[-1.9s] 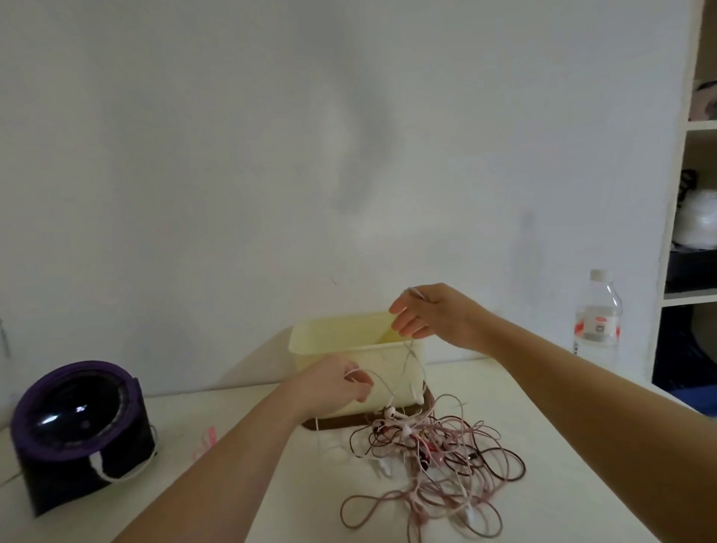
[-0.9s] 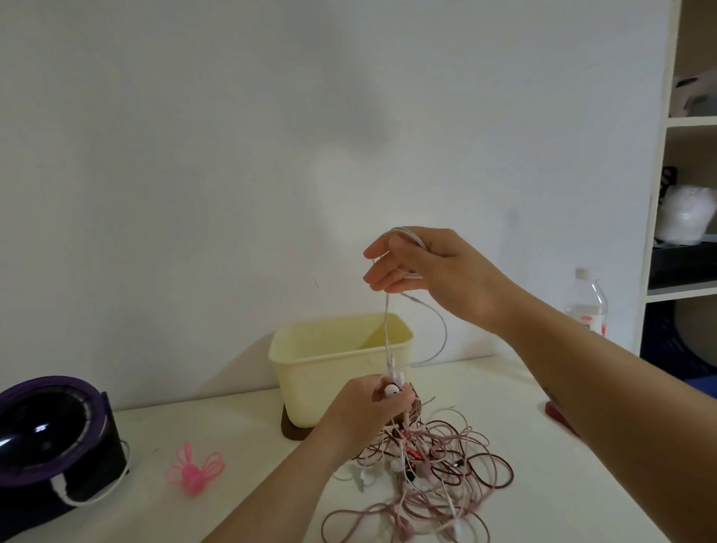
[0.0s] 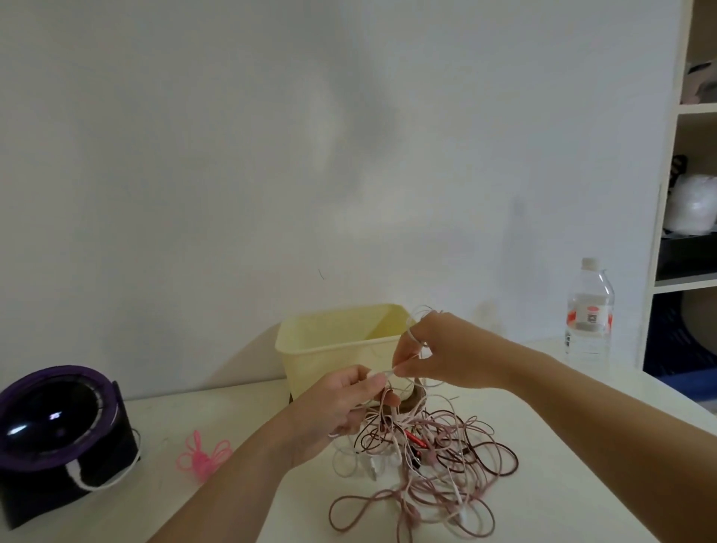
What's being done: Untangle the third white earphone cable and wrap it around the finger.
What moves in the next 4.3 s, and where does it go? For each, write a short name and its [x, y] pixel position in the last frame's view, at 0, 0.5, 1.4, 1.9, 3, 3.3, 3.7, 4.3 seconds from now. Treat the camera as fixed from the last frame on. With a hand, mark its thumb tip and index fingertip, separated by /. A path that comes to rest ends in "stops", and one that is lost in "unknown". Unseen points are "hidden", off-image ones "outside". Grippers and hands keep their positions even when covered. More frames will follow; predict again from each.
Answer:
white earphone cable: [409, 347] [411, 329] [342, 239] [365, 223] [414, 298] [416, 296] [414, 282] [408, 329]
tangled bunch of earphones: [426, 459] [427, 457] [416, 443] [420, 384] [415, 441] [416, 427] [411, 426] [407, 435]
left hand: [386, 375]/[387, 388] [385, 356]/[380, 374] [311, 197]/[342, 194] [325, 238]/[340, 235] [399, 339]/[402, 337] [396, 319]/[408, 318] [396, 291]/[402, 305] [372, 315]/[379, 320]
right hand: [393, 365]/[389, 367] [402, 330]/[405, 336] [323, 312]/[335, 313] [400, 209]/[400, 234] [417, 275]/[417, 289] [411, 283]/[424, 301] [395, 264]/[411, 287] [380, 323]/[400, 331]

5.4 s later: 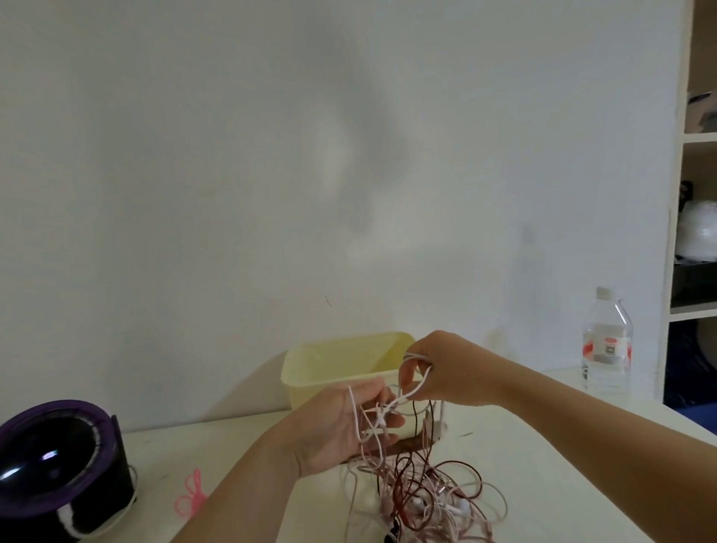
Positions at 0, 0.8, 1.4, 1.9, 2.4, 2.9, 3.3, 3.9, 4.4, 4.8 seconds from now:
white earphone cable: [394, 401] [429, 324] [362, 352] [352, 345] [381, 297] [372, 289] [365, 318] [367, 289] [325, 281] [347, 309]
tangled bunch of earphones: [426, 493] [414, 502] stops
left hand: [387, 382]/[398, 404] [371, 402]/[370, 410] [351, 313]/[363, 325] [336, 270]/[343, 285] [313, 293]/[324, 334] [293, 291]/[291, 315] [270, 304]/[291, 311] [244, 301]/[275, 329] [278, 238]/[310, 259] [280, 275]/[304, 279]
right hand: [401, 387]/[404, 389] [443, 305]/[421, 317] [369, 342]/[373, 363] [345, 357]/[375, 372] [411, 274]/[411, 295] [417, 309]/[428, 332] [427, 321]/[432, 347] [435, 290]/[406, 317] [360, 324]/[378, 341] [428, 327]/[441, 357]

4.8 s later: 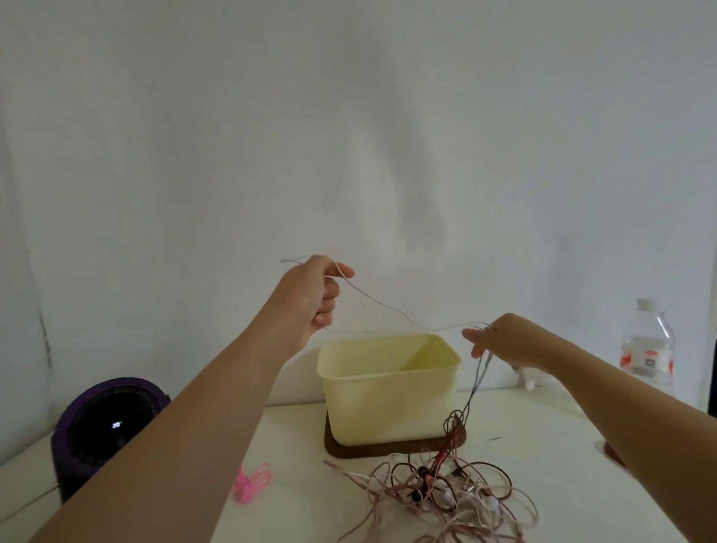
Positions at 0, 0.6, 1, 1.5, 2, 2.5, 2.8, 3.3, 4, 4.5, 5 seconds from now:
white earphone cable: [387, 307] [476, 340] [435, 337] [323, 364] [278, 416] [231, 364] [239, 364] [256, 408] [255, 369] [238, 381] [291, 375]
left hand: [329, 272]/[351, 277] [333, 364]/[311, 387] [304, 289]/[306, 321] [210, 297]/[215, 333] [176, 415]/[176, 428] [227, 356]/[248, 380] [194, 347]/[209, 370] [231, 349]/[263, 390] [214, 337]/[232, 350] [220, 331]/[242, 327] [297, 350]/[318, 362]
right hand: [463, 328]/[475, 359] [484, 278]/[482, 275] [464, 267]/[456, 275] [324, 297]/[319, 333] [256, 321]/[251, 362] [230, 346]/[238, 374] [261, 375]/[246, 389] [265, 345]/[233, 351] [303, 366]/[296, 380] [245, 403]/[244, 424] [282, 335]/[292, 361]

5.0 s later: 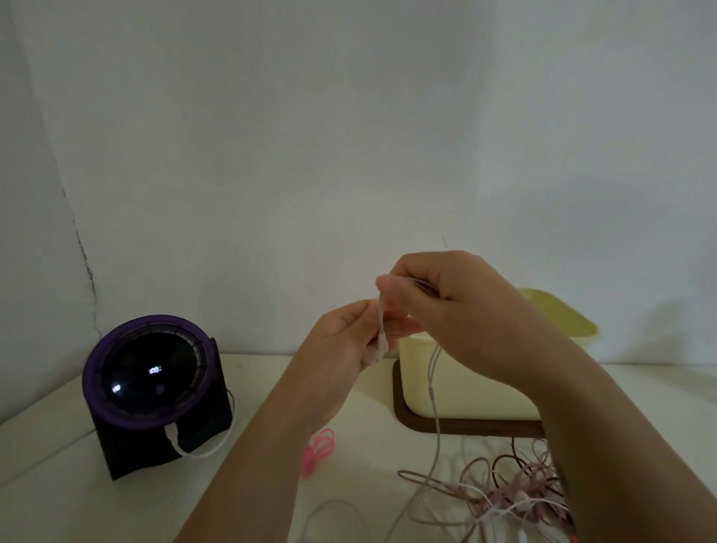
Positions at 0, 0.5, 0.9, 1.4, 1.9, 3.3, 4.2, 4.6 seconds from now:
white earphone cable: [381, 334] [387, 344] [385, 334] [352, 322] [386, 346] [375, 344] [374, 342] [344, 297]
left hand: [386, 298]/[418, 317] [388, 315]/[418, 332] [383, 295]/[415, 305] [343, 286]/[379, 294] [384, 306]/[427, 342] [375, 304]/[413, 329] [378, 302]/[414, 323] [324, 265]/[364, 260]
right hand: [373, 273]/[385, 315] [387, 281]/[393, 316] [394, 290]/[398, 323] [358, 346]/[363, 374] [383, 319]/[407, 341] [391, 295]/[394, 317] [389, 286]/[397, 316] [365, 338]/[354, 368]

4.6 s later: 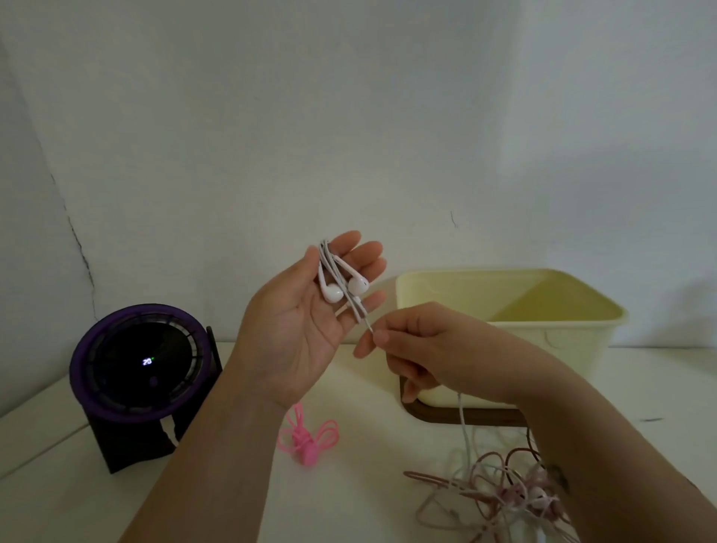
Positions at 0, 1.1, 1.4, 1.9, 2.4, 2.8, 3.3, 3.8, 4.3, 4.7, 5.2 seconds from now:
white earphone cable: [342, 282] [360, 302] [378, 336] [348, 285] [355, 297] [370, 318] [390, 306] [394, 312] [394, 321] [384, 328] [383, 340]
left hand: [319, 248]/[363, 241] [350, 269]/[389, 287] [378, 287]/[417, 331] [332, 249]/[369, 245] [354, 268]/[384, 264] [368, 270]/[402, 299] [377, 270]/[404, 326] [386, 271]/[398, 304] [366, 262]/[426, 288] [345, 268]/[407, 287] [354, 268]/[434, 303]
right hand: [367, 327]/[355, 360] [369, 326]/[368, 356] [395, 262]/[401, 297] [382, 321]/[391, 356] [366, 316]/[353, 316] [359, 324]/[368, 309] [362, 332]/[359, 304] [391, 323]/[384, 313] [391, 310]/[400, 315] [375, 315]/[380, 312] [375, 330]/[368, 309]

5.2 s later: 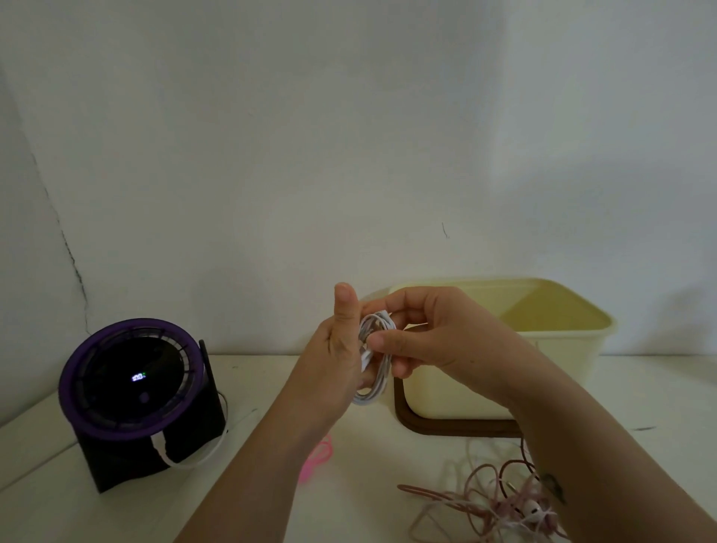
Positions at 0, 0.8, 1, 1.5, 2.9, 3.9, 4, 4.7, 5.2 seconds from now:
white earphone cable: [373, 354] [378, 357] [375, 348] [379, 323] [392, 341] [389, 355] [392, 355] [395, 353] [388, 367]
left hand: [342, 283]/[423, 316] [362, 293]/[373, 364] [338, 281]/[385, 339] [373, 309]/[392, 310] [379, 355]/[385, 308] [393, 345]/[406, 327] [388, 345]/[406, 328] [385, 347]/[399, 353] [424, 389]/[435, 368]
right hand: [366, 344]/[359, 322] [378, 351]/[371, 339] [379, 340]/[381, 327] [395, 304]/[394, 297] [396, 315]/[395, 315] [391, 344]/[393, 345] [394, 341]/[396, 342] [400, 329]/[398, 327] [379, 346]/[376, 346]

